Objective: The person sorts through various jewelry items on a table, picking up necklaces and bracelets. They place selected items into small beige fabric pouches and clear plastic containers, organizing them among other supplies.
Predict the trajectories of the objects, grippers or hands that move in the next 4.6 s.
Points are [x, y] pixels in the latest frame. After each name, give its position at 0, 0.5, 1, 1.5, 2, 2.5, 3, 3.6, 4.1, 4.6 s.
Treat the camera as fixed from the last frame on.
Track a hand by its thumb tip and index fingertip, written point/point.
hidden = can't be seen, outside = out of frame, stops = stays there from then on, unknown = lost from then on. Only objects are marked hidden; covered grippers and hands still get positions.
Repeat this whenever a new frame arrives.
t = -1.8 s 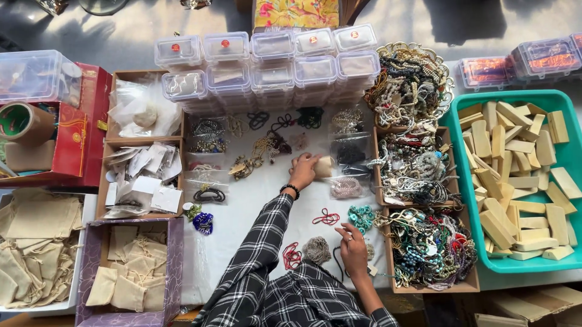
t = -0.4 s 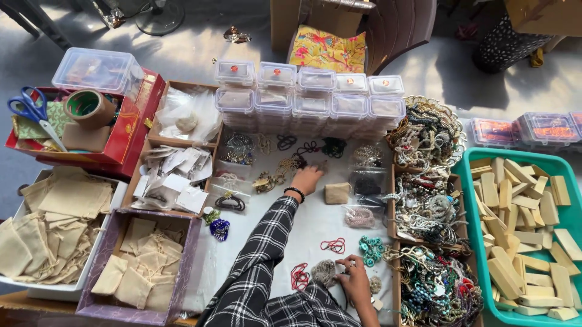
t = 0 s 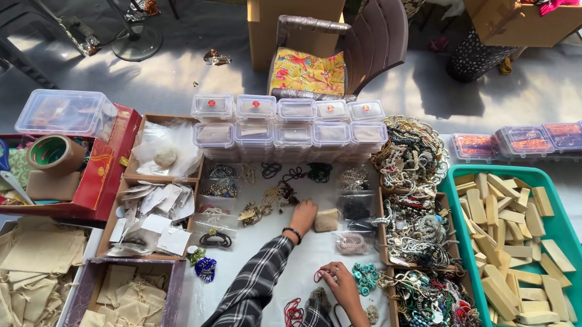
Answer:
pale pink bead necklace: [306, 202] [302, 250] [304, 258] [280, 277] [285, 279] [285, 279] [290, 282] [292, 277] [291, 276] [286, 275]
left hand: [310, 214]/[313, 210] [293, 240]/[304, 243] [266, 251]/[272, 249] [248, 256]/[238, 247] [255, 293]/[244, 272] [257, 293]/[247, 272] [281, 277]/[279, 261] [271, 272]/[266, 258] [243, 271]/[242, 268] [229, 275]/[227, 272]
right hand: [321, 274]/[322, 268] [315, 248]/[306, 242] [345, 249]/[343, 240] [313, 261]/[310, 251] [310, 229]/[316, 211] [330, 220]/[333, 201] [303, 277]/[298, 271] [314, 268]/[312, 257] [336, 263]/[336, 258] [352, 262]/[354, 254]

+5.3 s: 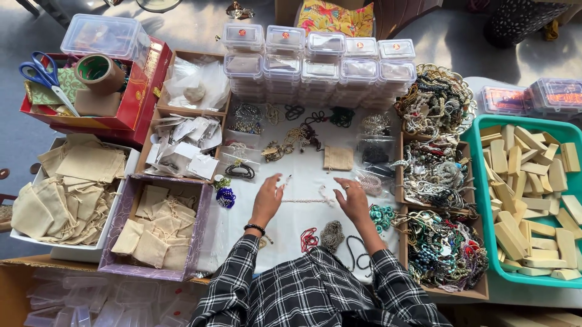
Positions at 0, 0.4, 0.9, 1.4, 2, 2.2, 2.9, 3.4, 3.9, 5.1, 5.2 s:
pale pink bead necklace: [306, 201] [303, 212] [304, 211] [309, 209] [308, 200] [302, 205] [291, 208] [296, 200] stops
left hand: [283, 189]/[281, 177] [283, 222]/[288, 213] [289, 179]/[285, 174] [298, 187]/[298, 184] [304, 195]/[307, 193] [301, 199]/[305, 199] [294, 200]/[295, 200] [299, 193]/[300, 193] stops
right hand: [333, 194]/[332, 182] [331, 219]/[326, 214] [319, 185]/[322, 181] [326, 184]/[327, 180] [315, 195]/[322, 188] [310, 201]/[316, 194] [302, 204]/[304, 201] [307, 194]/[304, 189] [313, 189]/[308, 186] [307, 196]/[304, 199] [310, 194]/[306, 202]

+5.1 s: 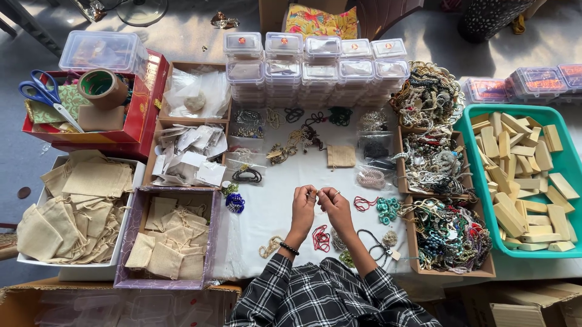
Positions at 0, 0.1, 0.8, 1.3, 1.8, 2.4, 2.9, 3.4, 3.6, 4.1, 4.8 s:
pale pink bead necklace: [316, 199] [319, 198] [316, 198] [331, 191] [324, 201] [326, 213] [319, 211] [331, 209] [336, 204] [341, 199] [338, 204]
left hand: [315, 190]/[315, 191] [317, 191]/[317, 192] [314, 190]/[315, 191] [310, 198]/[309, 206] [290, 185]/[306, 198] [309, 190]/[334, 210] [310, 199]/[324, 208] [260, 207]/[266, 208] [193, 216]/[194, 216] [173, 230]/[169, 230] [189, 227]/[188, 226]
right hand: [321, 192]/[318, 196] [323, 190]/[319, 199] [319, 194]/[319, 195] [359, 173]/[350, 176] [330, 196]/[333, 191] [327, 210]/[315, 197] [324, 213]/[320, 193] [336, 208]/[331, 196] [345, 202]/[340, 189] [344, 190]/[341, 183] [335, 206]/[335, 197]

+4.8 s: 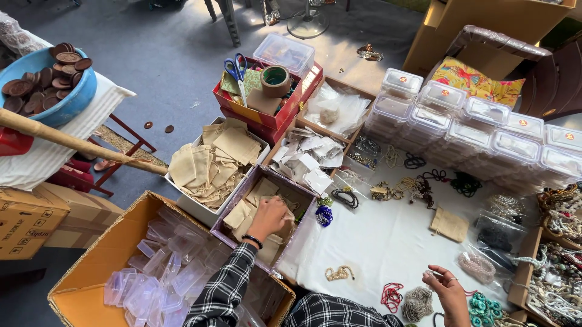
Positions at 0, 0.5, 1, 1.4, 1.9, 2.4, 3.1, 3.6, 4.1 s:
pale pink bead necklace: [430, 275] [417, 275] [416, 262] [426, 262] hidden hidden hidden hidden hidden
beige fabric pouch: [286, 216] [317, 215] [396, 240] [419, 254] [429, 263] [424, 260] [428, 266] [420, 264] [423, 260]
left hand: [283, 216]/[283, 214] [320, 203]/[319, 202] [392, 243]/[394, 233] [416, 251]/[413, 246] [424, 256]/[423, 254] [425, 272]/[426, 259] [429, 266]/[431, 256] [426, 272]/[424, 255] [428, 268]/[428, 263]
right hand: [426, 275]/[428, 265] [411, 277]/[415, 266] [421, 263]/[421, 253] [432, 263]/[432, 254] [456, 281]/[448, 256] [441, 262]/[438, 255] [446, 279]/[438, 272] [436, 274]/[433, 267] [428, 270]/[431, 265]

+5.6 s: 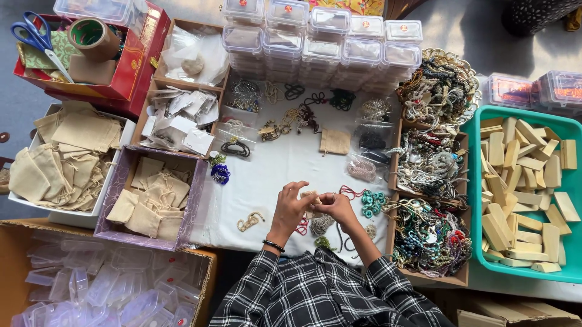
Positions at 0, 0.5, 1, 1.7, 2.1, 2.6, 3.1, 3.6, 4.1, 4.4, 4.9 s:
beige fabric pouch: [310, 200] [322, 195] [333, 174] [332, 158] [339, 163] stops
blue and silver bead necklace: [220, 174] [220, 174] [220, 174] [220, 174] [220, 174] [239, 174] [227, 180] [242, 177] [255, 167] [255, 168] [258, 171]
left hand: [308, 204]/[315, 195] [321, 204]/[323, 194] [332, 174]/[328, 166] [328, 157]/[319, 151] [269, 183]/[261, 170] [246, 175]/[243, 169] [232, 173]/[241, 176] [258, 185]/[258, 171] [270, 171]/[272, 169] [266, 168]/[267, 166] [267, 167]/[268, 164]
right hand: [314, 207]/[313, 202] [324, 201]/[322, 196] [356, 184]/[346, 179] [366, 191]/[359, 186] [355, 205]/[356, 191] [294, 211]/[294, 203] [258, 183]/[261, 174] [267, 176]/[266, 173] [277, 169]/[276, 165] [279, 169]/[279, 167] [273, 181]/[275, 176]

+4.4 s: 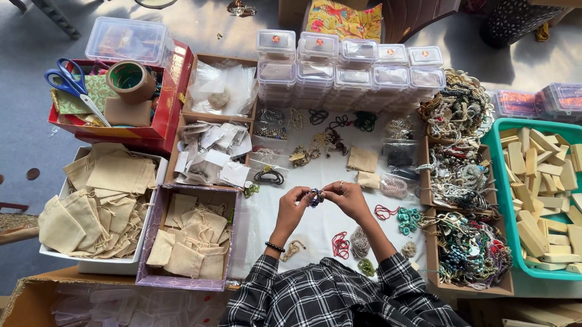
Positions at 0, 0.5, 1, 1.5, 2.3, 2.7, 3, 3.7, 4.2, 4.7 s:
blue and silver bead necklace: [315, 197] [319, 201] [333, 203] [332, 190] [351, 156] [316, 192] [309, 197] [336, 195] [375, 215] [415, 226]
left hand: [314, 195]/[312, 192] [314, 193]/[312, 189] [321, 201]/[320, 197] [299, 203]/[298, 200] [294, 201]/[302, 206] [299, 218]/[297, 212] [297, 231]/[292, 218] [300, 215]/[297, 206] [318, 188]/[334, 181] [342, 206]/[356, 202]
right hand: [324, 194]/[323, 191] [319, 206]/[319, 201] [327, 207]/[327, 192] [355, 182]/[355, 172] [335, 179]/[338, 170] [307, 219]/[304, 212] [323, 180]/[324, 172] [363, 172]/[360, 172] [355, 205]/[352, 201] [389, 187]/[383, 186]

